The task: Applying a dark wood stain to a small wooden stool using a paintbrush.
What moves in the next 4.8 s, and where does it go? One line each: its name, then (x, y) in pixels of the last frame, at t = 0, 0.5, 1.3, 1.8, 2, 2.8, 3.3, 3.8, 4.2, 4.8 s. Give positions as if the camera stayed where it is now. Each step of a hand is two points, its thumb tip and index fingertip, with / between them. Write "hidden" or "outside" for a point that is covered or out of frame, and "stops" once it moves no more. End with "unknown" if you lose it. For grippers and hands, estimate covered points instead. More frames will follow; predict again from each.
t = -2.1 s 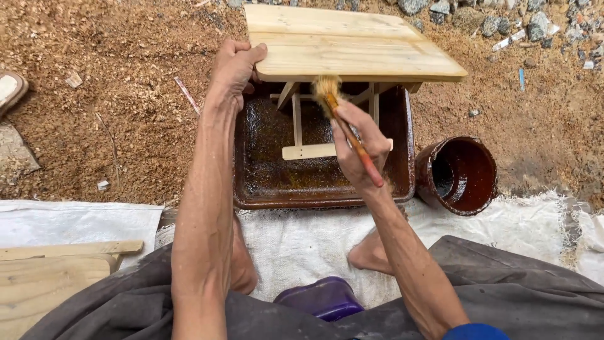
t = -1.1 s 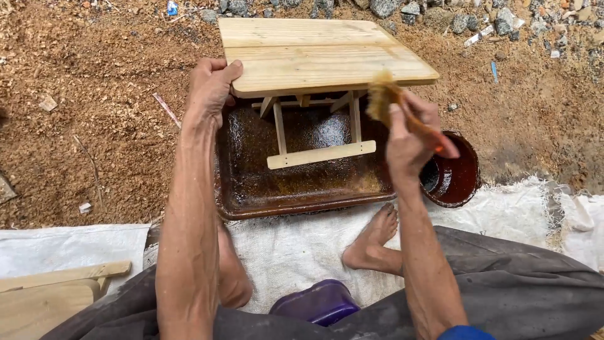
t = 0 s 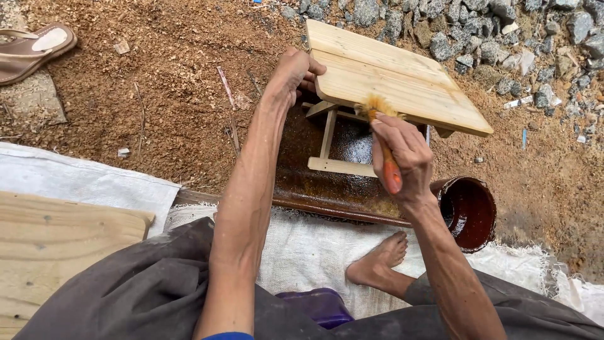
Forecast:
small wooden folding stool: (385, 83) (390, 84) (390, 102) (375, 136) (376, 133) (379, 115) (376, 113) (378, 128) (391, 145) (393, 145)
paintbrush with red-orange handle: (384, 144) (395, 154) (353, 185) (335, 210) (303, 152) (280, 134) (280, 113) (310, 112) (350, 101) (372, 92)
left hand: (323, 73)/(313, 60) (325, 76)/(313, 64) (323, 105)/(310, 92) (279, 135)/(292, 135) (285, 180)/(285, 174) (369, 169)/(369, 183) (375, 160)/(374, 174) (389, 176)/(382, 173) (398, 188)/(383, 173) (391, 183)/(393, 181)
right hand: (373, 134)/(375, 125) (389, 146)/(391, 135) (344, 168)/(342, 163) (324, 198)/(325, 186) (291, 151)/(282, 142) (283, 135)/(276, 133) (286, 114)/(240, 75) (302, 119)/(278, 66) (350, 110)/(346, 111) (367, 104)/(374, 103)

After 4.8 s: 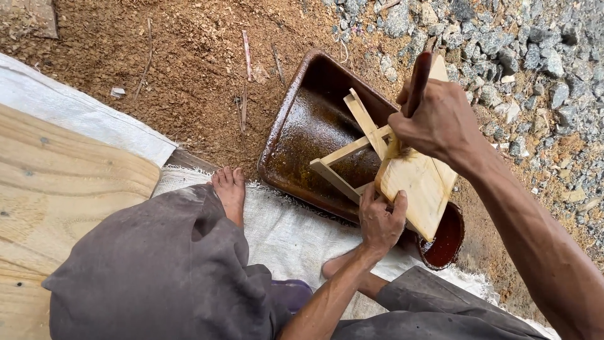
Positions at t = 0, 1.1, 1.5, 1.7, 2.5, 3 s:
small wooden folding stool: (411, 161) (415, 149) (417, 150) (420, 148) stops
paintbrush with red-orange handle: (410, 106) (425, 78) (419, 80) (438, 65) (439, 39) (456, 29)
left hand: (402, 196)/(400, 194) (407, 199)/(399, 198) (411, 201)/(401, 204) stops
right hand: (402, 116)/(408, 117) (420, 84)/(429, 89) (412, 93)/(424, 96) (438, 71)/(445, 73) (445, 52)/(436, 40) (460, 33)/(461, 26)

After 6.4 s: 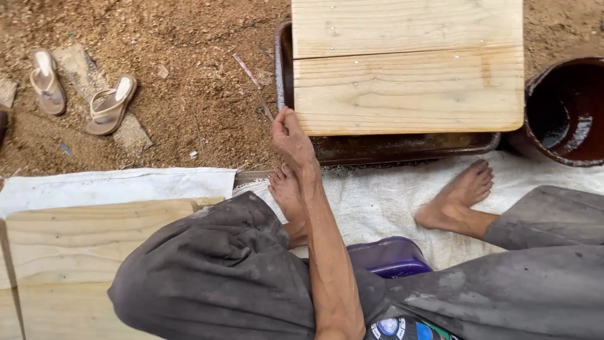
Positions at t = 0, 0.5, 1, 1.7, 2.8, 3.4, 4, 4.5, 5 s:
small wooden folding stool: (408, 55) (407, 53) (399, 61) (395, 64) (390, 64) (394, 65) (387, 65) (398, 64) (402, 58)
paintbrush with red-orange handle: hidden hidden outside outside outside outside (581, 123) outside outside
left hand: (290, 111)/(285, 108) (291, 98)/(285, 97) (300, 69)/(282, 57) (302, 74)/(282, 57) (298, 74)/(283, 58) (305, 75)/(286, 54) (299, 75)/(282, 57) (299, 80)/(287, 54) (294, 68)/(300, 59)

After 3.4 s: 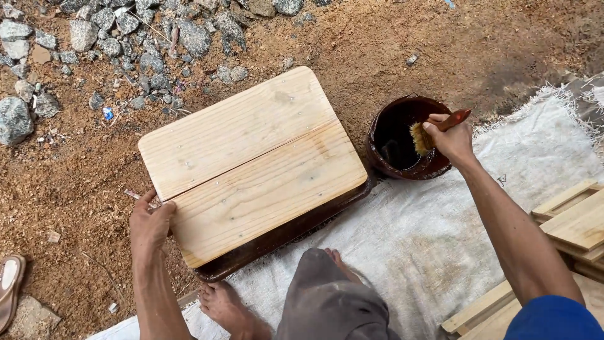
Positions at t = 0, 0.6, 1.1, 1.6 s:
paintbrush with red-orange handle: (438, 129) (420, 141) (434, 151) (429, 163)
left hand: (172, 209)/(151, 195) (170, 208)/(151, 196) (171, 212)/(155, 191) (164, 203)/(166, 193)
right hand: (424, 126)/(428, 116) (410, 139)/(416, 130) (423, 147)/(428, 135) (422, 158)/(433, 146)

